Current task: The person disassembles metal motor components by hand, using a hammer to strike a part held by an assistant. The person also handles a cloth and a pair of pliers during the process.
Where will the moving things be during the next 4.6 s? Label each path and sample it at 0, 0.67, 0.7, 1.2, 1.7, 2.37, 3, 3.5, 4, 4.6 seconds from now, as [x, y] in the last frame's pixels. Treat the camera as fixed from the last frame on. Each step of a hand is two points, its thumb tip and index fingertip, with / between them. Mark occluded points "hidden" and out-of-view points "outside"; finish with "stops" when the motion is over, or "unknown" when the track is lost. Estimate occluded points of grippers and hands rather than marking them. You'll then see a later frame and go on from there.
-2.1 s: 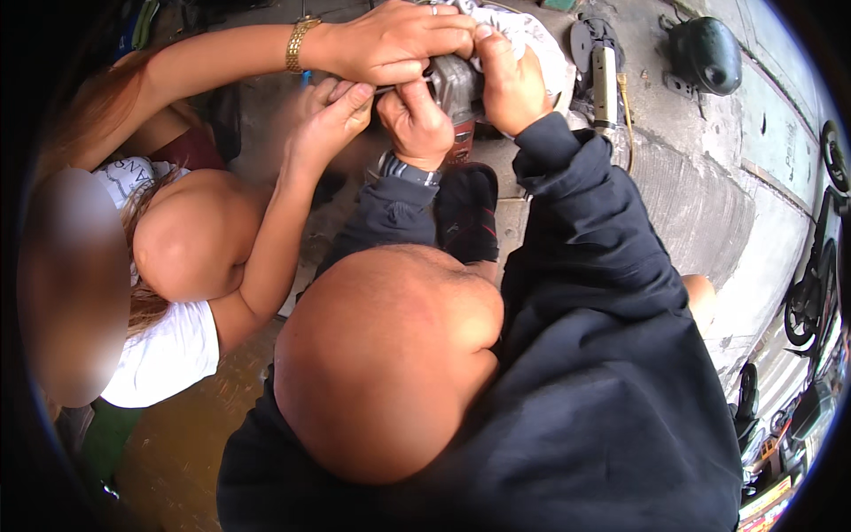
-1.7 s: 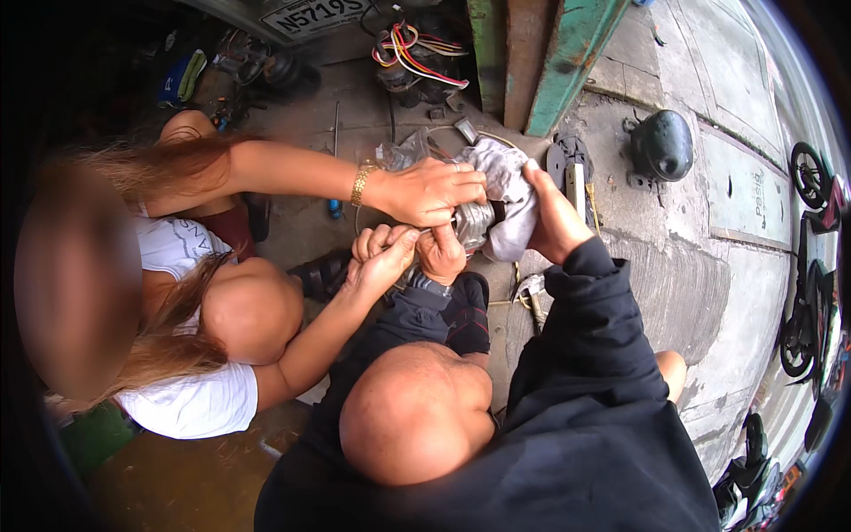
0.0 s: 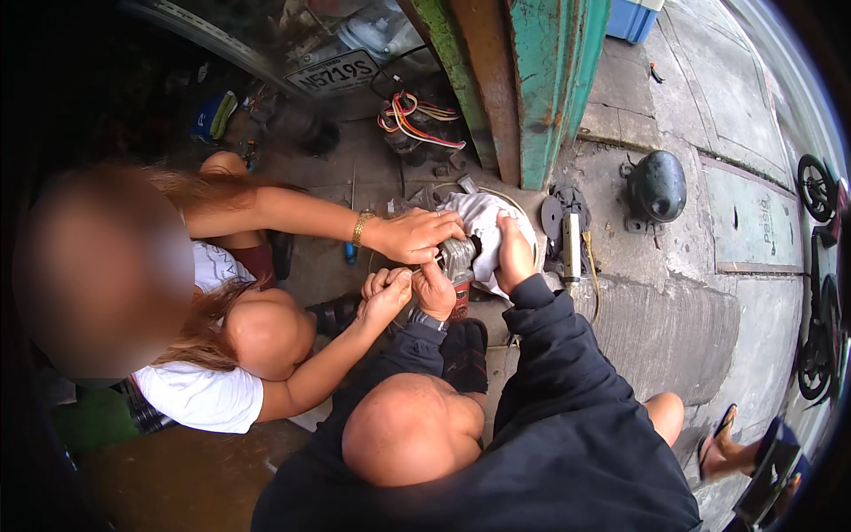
orange angle grinder: [457, 275] [437, 271] [437, 271] [422, 285] [398, 334] [434, 328] [447, 320] [442, 321] [446, 319] [448, 297]
white cloth: [489, 229] [483, 254] [484, 254] [484, 261] [410, 229] [172, 261] stops
claw hammer: hidden hidden hidden hidden hidden [535, 354] hidden hidden hidden [530, 336]
left hand: [448, 324]/[425, 286] [455, 264]/[411, 241] [451, 260]/[411, 237] [425, 267]/[418, 246] [419, 302]/[419, 286] [477, 459]/[476, 450] [469, 295]/[470, 270] [467, 302]/[452, 264] [461, 295]/[454, 261] [470, 265]/[482, 261]
right hand: [498, 217]/[484, 215] [537, 246]/[525, 243] [535, 247]/[524, 244] [538, 269]/[529, 265] [452, 188]/[439, 193] [538, 355]/[538, 352] [503, 324]/[511, 305] [488, 313]/[500, 293] [482, 321]/[497, 296] [458, 302]/[478, 284]

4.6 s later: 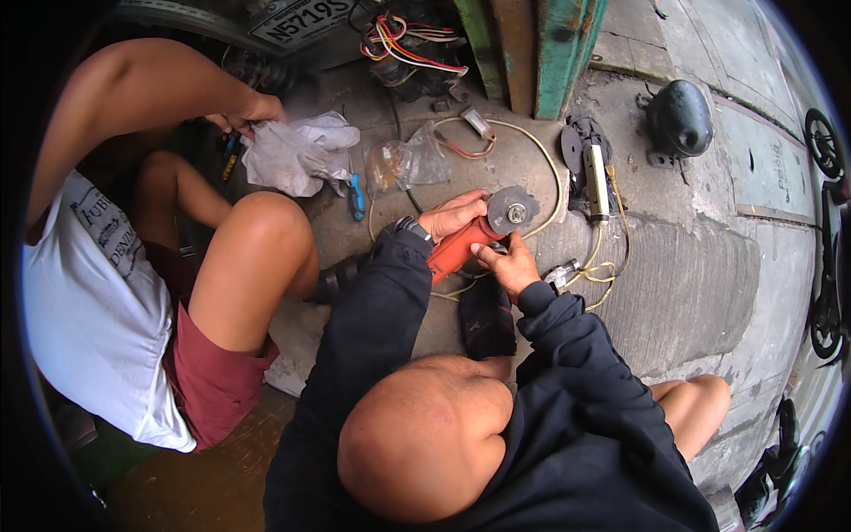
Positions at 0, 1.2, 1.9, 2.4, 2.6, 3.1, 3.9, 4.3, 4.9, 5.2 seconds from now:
orange angle grinder: [468, 239] [476, 208] stops
dark locking pliers: [378, 261] [378, 261] [383, 263] [482, 269] [483, 269] [484, 262] [486, 253] [479, 240] [464, 182] [462, 144]
left hand: [488, 202]/[500, 198] [469, 224]/[470, 187] [401, 284]/[362, 259] [478, 284]/[492, 266] [478, 277]/[492, 261] [482, 274]/[478, 252] [487, 275]/[495, 267] [484, 272]/[493, 244] [432, 214]/[451, 202] [440, 196]/[474, 175]
right hand: [477, 246]/[497, 224] [563, 305]/[573, 290] [537, 299]/[548, 279] [479, 292]/[490, 278] [475, 293]/[486, 276] [477, 293]/[481, 272] [456, 313]/[493, 259] [449, 307]/[501, 245] [434, 266]/[465, 221] [521, 226]/[525, 226]

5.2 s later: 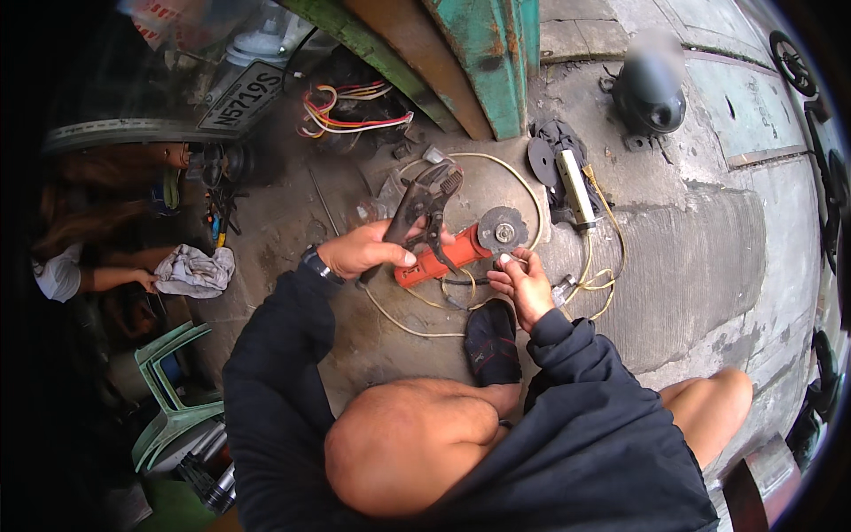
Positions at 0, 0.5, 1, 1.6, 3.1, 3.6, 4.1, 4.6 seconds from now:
dark locking pliers: [416, 213] [434, 214] [443, 222] [446, 232] [447, 237] [444, 217] stops
claw hammer: [565, 294] [565, 294] [565, 294] [565, 294] [565, 294] [568, 301] [575, 298] [585, 301]
left hand: [412, 262]/[443, 227] [403, 231]/[425, 207] [434, 236]/[439, 216] [443, 246]/[437, 233] [451, 250]/[437, 237] [477, 267]/[444, 213] [456, 269]/[456, 236] [449, 270]/[451, 236]
right hand: [505, 257]/[511, 252] [501, 258]/[508, 251] [502, 264]/[512, 248] [484, 284]/[493, 280] [515, 316]/[517, 305] [561, 325]/[575, 302] [574, 321]/[582, 303] [571, 314]/[577, 314]

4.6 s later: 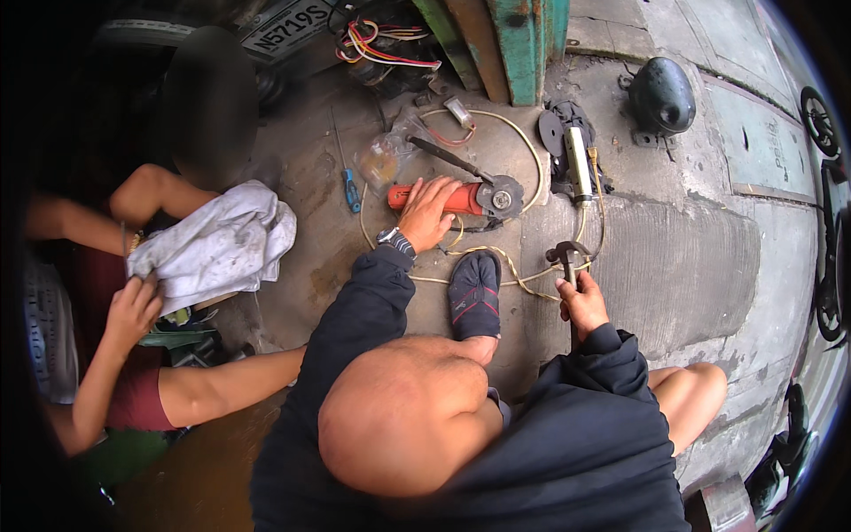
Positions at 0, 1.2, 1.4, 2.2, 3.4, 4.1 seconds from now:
claw hammer: [570, 282] [564, 265] [568, 269] [564, 269] [617, 181] [632, 189]
yellow and black screwdriver: hidden [272, 244] hidden hidden [557, 146] [537, 154]
left hand: [447, 215]/[455, 183] [246, 240]/[235, 226] [277, 249]/[282, 230] [285, 228]/[303, 253] [546, 158]/[551, 164] [525, 163]/[529, 171]
right hand: [557, 281]/[562, 283] [548, 262]/[552, 263] [549, 263]/[553, 264] [547, 264]/[551, 268] [609, 185]/[601, 194] [619, 194]/[616, 188]

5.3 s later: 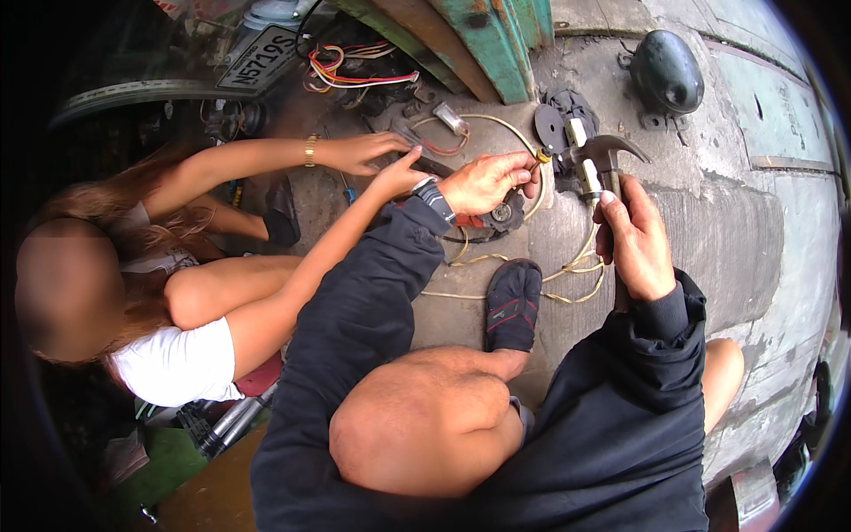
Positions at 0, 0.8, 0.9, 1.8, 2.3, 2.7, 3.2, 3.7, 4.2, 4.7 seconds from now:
claw hammer: [612, 193] [664, 138] [653, 141] [657, 117] [665, 100] [643, 128] [603, 178] [623, 168] [607, 188] [641, 191]
right hand: [607, 193]/[601, 186] [651, 135]/[640, 117] [635, 146]/[626, 133] [648, 121]/[637, 99] [659, 111]/[643, 104] [634, 143]/[628, 120] [598, 188]/[597, 166] [617, 176]/[610, 155] [607, 197]/[601, 180] [631, 192]/[627, 174]

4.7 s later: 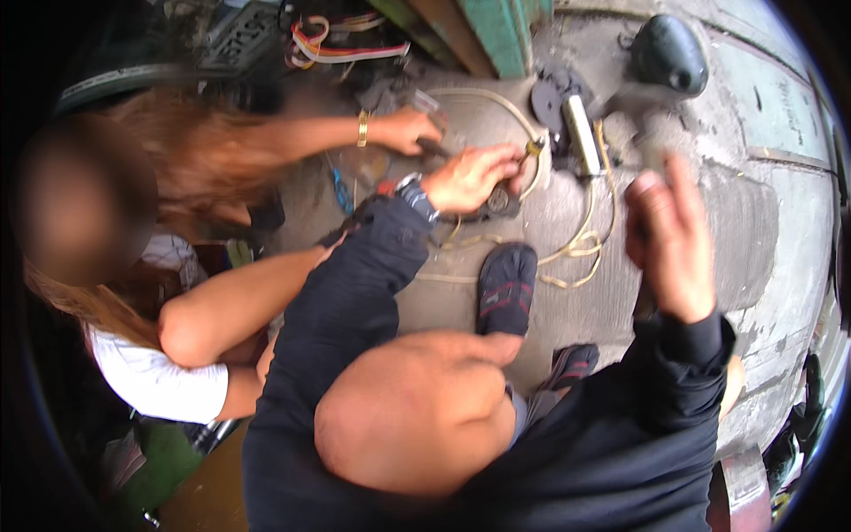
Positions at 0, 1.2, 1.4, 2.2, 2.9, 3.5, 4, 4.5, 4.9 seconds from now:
claw hammer: [654, 180] [621, 187] [619, 187] [632, 208] [649, 197] [630, 205] [628, 183] [574, 198] [606, 164]
yellow and black screwdriver: [531, 153] [540, 155] [541, 155] [552, 164] [547, 158] [542, 164] [548, 155] [522, 149] [536, 150]
left hand: [516, 165]/[523, 169] [524, 168]/[531, 172] [527, 167]/[533, 171] [531, 172]/[537, 176] [531, 170]/[537, 175] [526, 176]/[533, 180] [529, 168]/[534, 174] [511, 167]/[517, 171] [518, 167]/[524, 171]
right hand: [645, 179]/[639, 160] [614, 197]/[614, 167] [612, 198]/[610, 171] [688, 209]/[675, 202] [637, 209]/[631, 194] [721, 194]/[707, 183] [627, 194]/[621, 198] [603, 194]/[600, 207] [606, 174]/[605, 186]

